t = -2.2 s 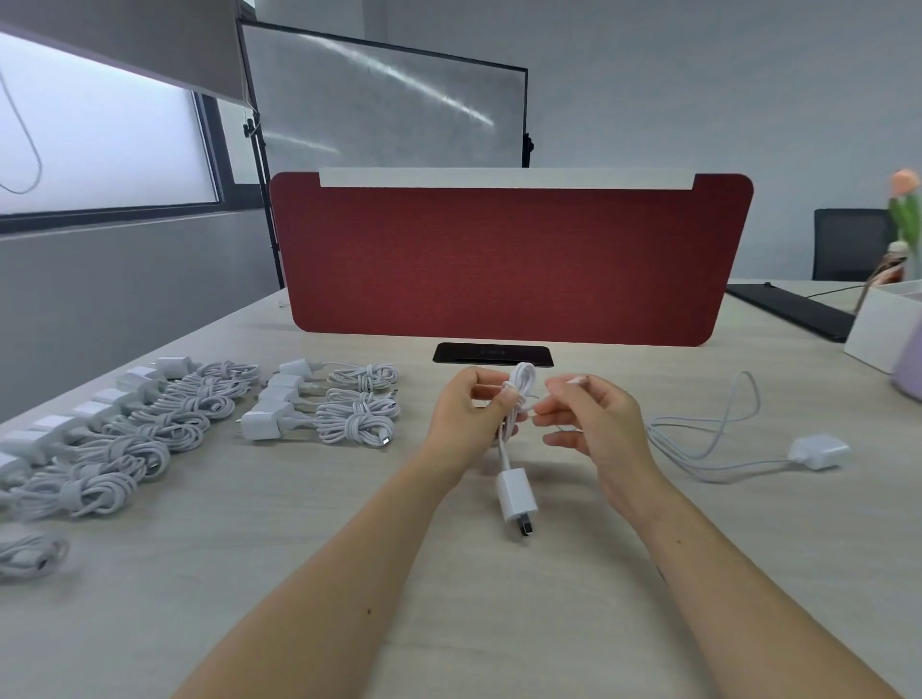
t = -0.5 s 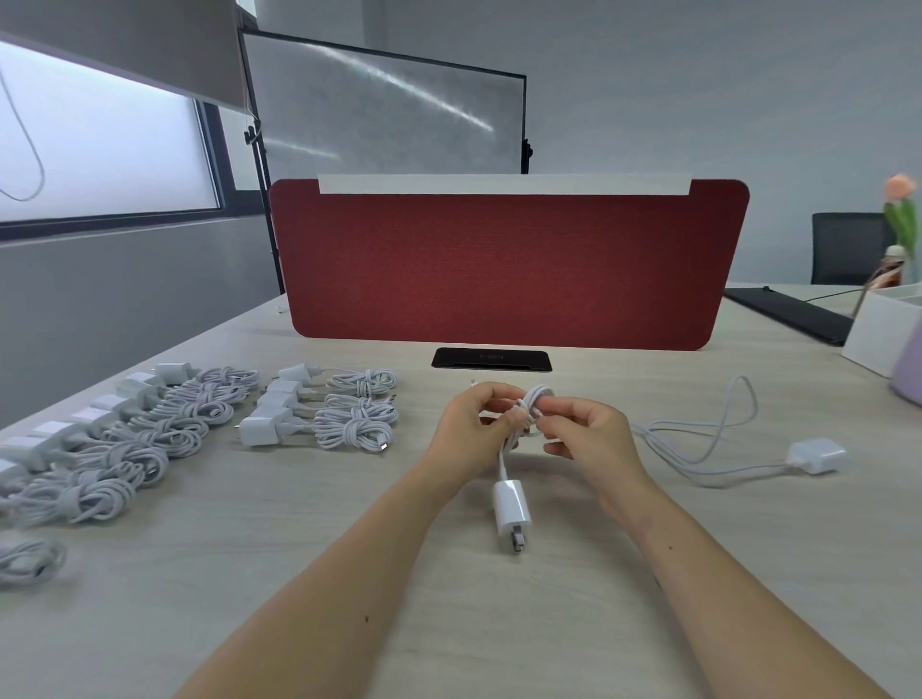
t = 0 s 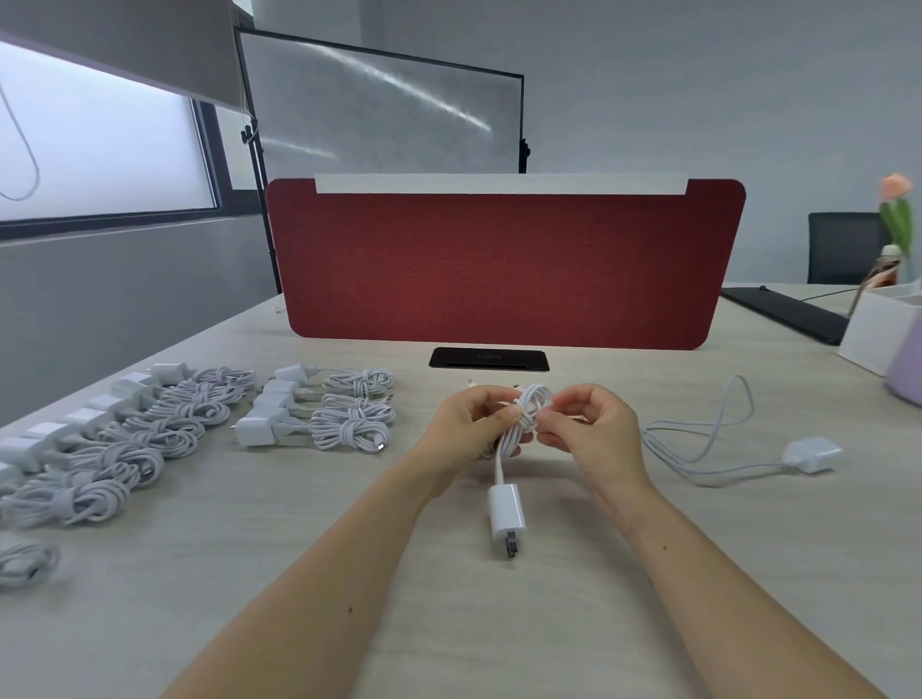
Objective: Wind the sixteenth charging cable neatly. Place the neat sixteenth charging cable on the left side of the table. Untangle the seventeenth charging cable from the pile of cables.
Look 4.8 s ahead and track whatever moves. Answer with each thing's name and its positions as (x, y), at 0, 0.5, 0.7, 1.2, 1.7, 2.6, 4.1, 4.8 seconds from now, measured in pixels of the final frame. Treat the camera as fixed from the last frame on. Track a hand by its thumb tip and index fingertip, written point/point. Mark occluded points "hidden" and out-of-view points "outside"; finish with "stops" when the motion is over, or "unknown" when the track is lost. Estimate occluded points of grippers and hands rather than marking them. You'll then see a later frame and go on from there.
white charger with cable: (514, 432) (519, 444) (523, 443) (456, 464) (320, 459) (306, 458) stops
white charger with cable: (710, 447) (710, 447) (710, 447) (710, 447) (710, 447) (710, 447) (577, 449) (532, 438)
left hand: (517, 413)/(523, 402) (530, 416)/(532, 420) (530, 424)/(527, 438) (462, 463)/(459, 443) (327, 438)/(318, 436) (480, 466)/(494, 453) (571, 474)/(568, 479) (541, 411)/(544, 435)
right hand: (539, 416)/(552, 406) (542, 416)/(539, 400) (547, 417)/(547, 403) (482, 464)/(492, 455) (372, 466)/(370, 460) (526, 449)/(515, 431) (607, 416)/(574, 399) (575, 410)/(570, 427)

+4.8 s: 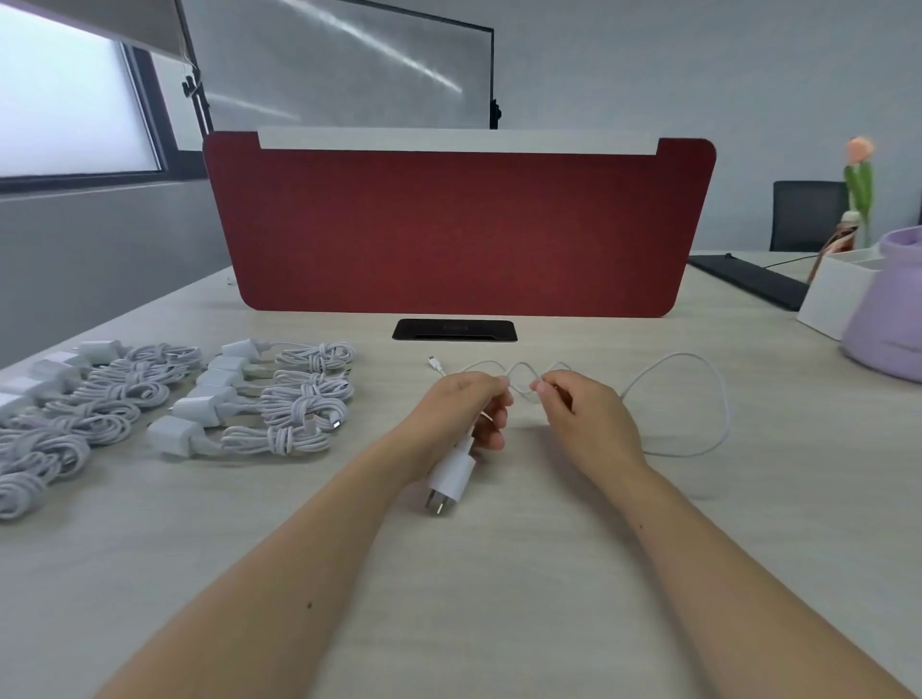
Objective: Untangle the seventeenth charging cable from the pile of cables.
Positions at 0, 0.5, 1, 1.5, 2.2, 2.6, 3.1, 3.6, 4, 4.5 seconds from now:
white charger with cable: (497, 411) (484, 410) (444, 427) (458, 426) (464, 439) (458, 417) (432, 421) (434, 436) (463, 444) (457, 445)
left hand: (505, 383)/(508, 407) (468, 363)/(492, 372) (389, 356)/(406, 362) (462, 386)/(478, 398) (515, 374)/(498, 418) (446, 347)/(489, 362) (387, 338)/(418, 335) (405, 333)/(438, 372) (476, 344)/(503, 424) (518, 397)/(496, 430)
right hand: (541, 381)/(536, 398) (512, 401)/(499, 385) (493, 439)/(499, 452) (485, 401)/(536, 414) (517, 378)/(522, 386) (502, 402)/(500, 403) (484, 431)/(496, 445) (475, 404)/(505, 414) (501, 386)/(513, 399) (517, 383)/(516, 393)

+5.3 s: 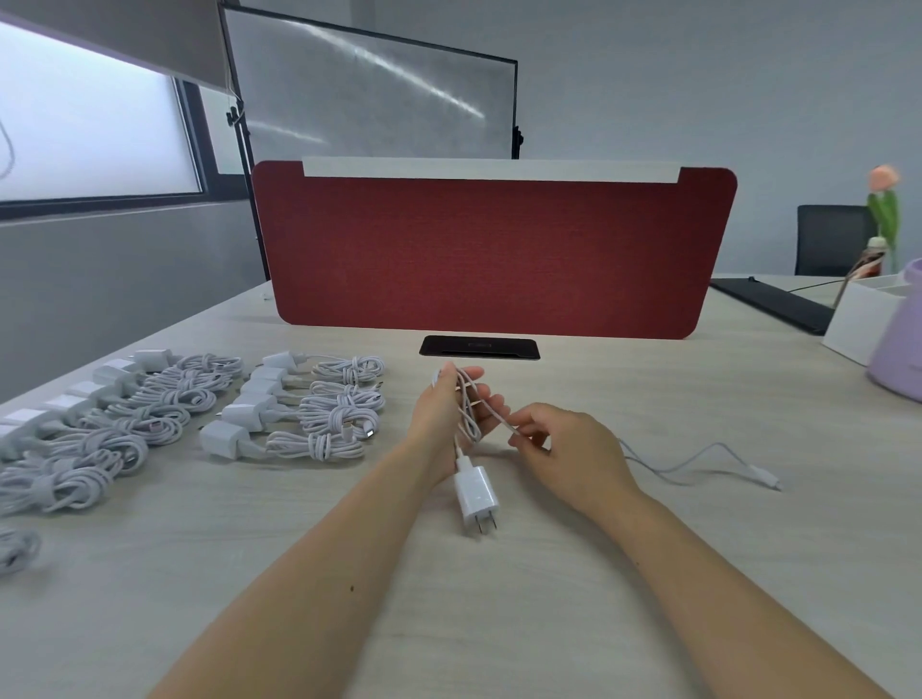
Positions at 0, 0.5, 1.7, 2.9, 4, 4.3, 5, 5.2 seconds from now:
white charger with cable: (471, 429) (441, 441) (512, 435) (513, 424) (521, 416) (505, 402) (513, 422) (521, 416)
left hand: (446, 364)/(481, 377) (415, 351)/(437, 375) (532, 446)/(535, 452) (529, 374)/(512, 409) (527, 356)/(525, 407) (504, 347)/(488, 386) (530, 372)/(495, 407) (526, 356)/(504, 396)
right hand: (518, 435)/(505, 421) (510, 447)/(515, 463) (519, 410)/(526, 403) (541, 389)/(534, 385) (535, 369)/(533, 399) (508, 409)/(489, 437) (530, 386)/(535, 401) (533, 387)/(531, 404)

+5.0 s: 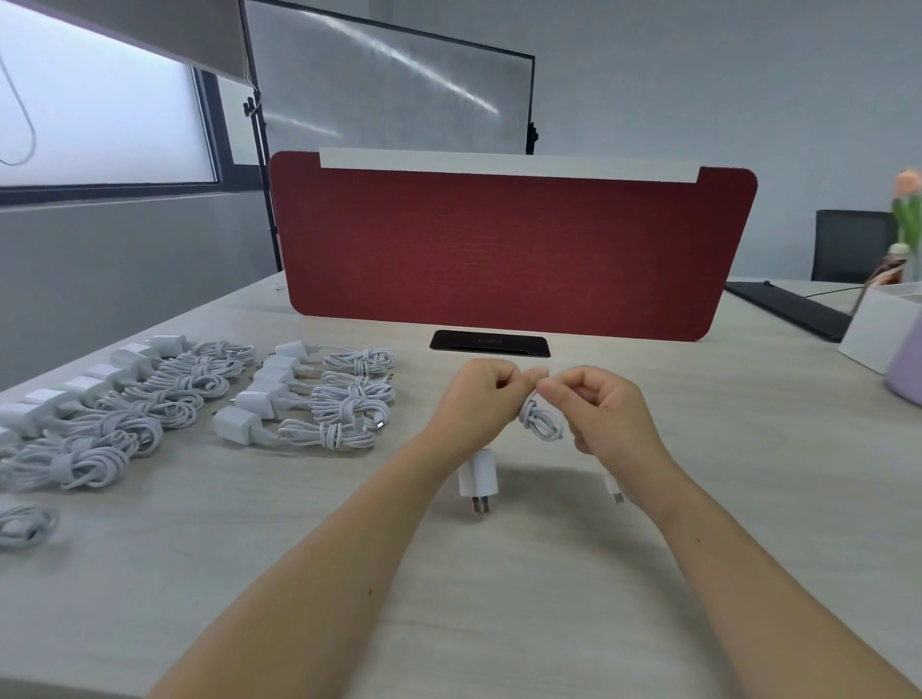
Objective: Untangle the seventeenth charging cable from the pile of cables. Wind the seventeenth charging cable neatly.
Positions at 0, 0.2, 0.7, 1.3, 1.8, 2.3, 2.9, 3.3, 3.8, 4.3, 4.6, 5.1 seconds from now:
white charger with cable: (524, 418) (532, 412) (506, 402) (529, 423) (508, 403) (516, 424) (510, 423) (503, 428) (518, 428) (523, 433) stops
left hand: (542, 368)/(507, 402) (539, 353)/(517, 391) (495, 343)/(493, 330) (531, 359)/(541, 352) (492, 335)/(506, 350) (538, 376)/(538, 411) (516, 381)/(520, 398) (508, 385)/(507, 391) (527, 398)/(538, 387) (535, 406)/(558, 386) (561, 435)/(567, 393) (547, 413)/(563, 389)
right hand: (542, 382)/(547, 398) (545, 384)/(542, 401) (503, 423)/(483, 440) (542, 374)/(537, 404) (509, 409)/(496, 426) (540, 394)/(527, 429) (545, 400)/(535, 392) (538, 393)/(521, 389) (531, 400)/(533, 390) (548, 402)/(543, 398) (553, 402)/(552, 403) (551, 399)/(550, 401)

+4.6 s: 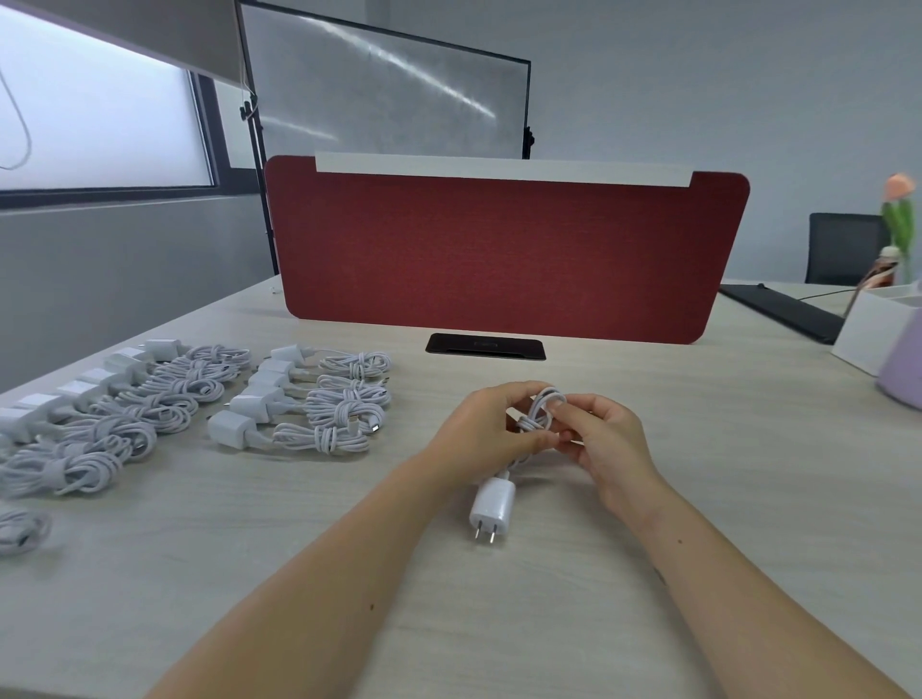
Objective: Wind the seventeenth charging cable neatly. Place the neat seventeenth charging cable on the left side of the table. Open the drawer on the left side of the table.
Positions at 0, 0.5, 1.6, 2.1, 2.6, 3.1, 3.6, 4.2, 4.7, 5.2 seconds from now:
white charger with cable: (523, 437) (521, 434) (523, 431) (491, 443) (343, 506) (299, 459) (303, 444) (287, 444) (256, 451) (256, 451)
left hand: (555, 437)/(561, 396) (541, 416)/(558, 392) (553, 423)/(541, 380) (505, 457)/(492, 452) (358, 519)/(333, 500) (273, 447)/(295, 433) (281, 416)/(293, 421) (242, 419)/(249, 412) (124, 514)/(142, 485) outside
right hand: (547, 405)/(547, 406) (545, 401)/(545, 404) (547, 399)/(544, 389) (526, 423)/(516, 411) (389, 507)/(388, 507) (342, 482)/(336, 484) (315, 450)/(338, 445) (320, 448)/(339, 453) (227, 523)/(247, 528) outside

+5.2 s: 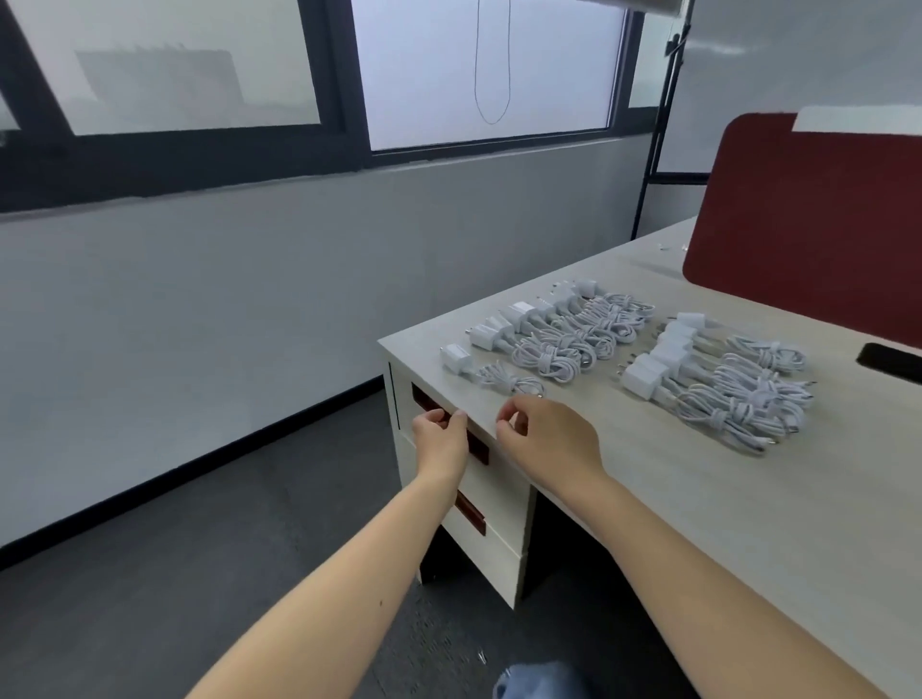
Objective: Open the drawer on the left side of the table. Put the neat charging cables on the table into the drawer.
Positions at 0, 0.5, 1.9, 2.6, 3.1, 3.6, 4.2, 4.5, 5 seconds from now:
white charger with cable: (709, 404) (709, 404) (709, 404) (709, 404) (709, 404) (700, 417) (590, 452) (509, 465) (415, 449)
white charger with cable: (696, 412) (696, 412) (696, 412) (696, 412) (696, 412) (685, 423) (576, 461) (496, 475) (405, 457)
drawer with red handle: (461, 450) (454, 447) (338, 530) (320, 545) stops
left hand: (461, 413)/(441, 414) (455, 412)/(446, 418) (195, 589)/(178, 578) (492, 441)/(509, 421) (649, 433)/(654, 415) (632, 426)/(633, 415) (523, 448)/(506, 448) (464, 475)/(480, 459) (390, 460)/(401, 450)
right hand: (505, 421)/(500, 426) (477, 406)/(478, 411) (323, 600)/(315, 604) (575, 447)/(553, 447) (716, 438)/(716, 402) (700, 445)/(692, 407) (612, 504)/(595, 450) (524, 511)/(502, 460) (421, 476)/(417, 470)

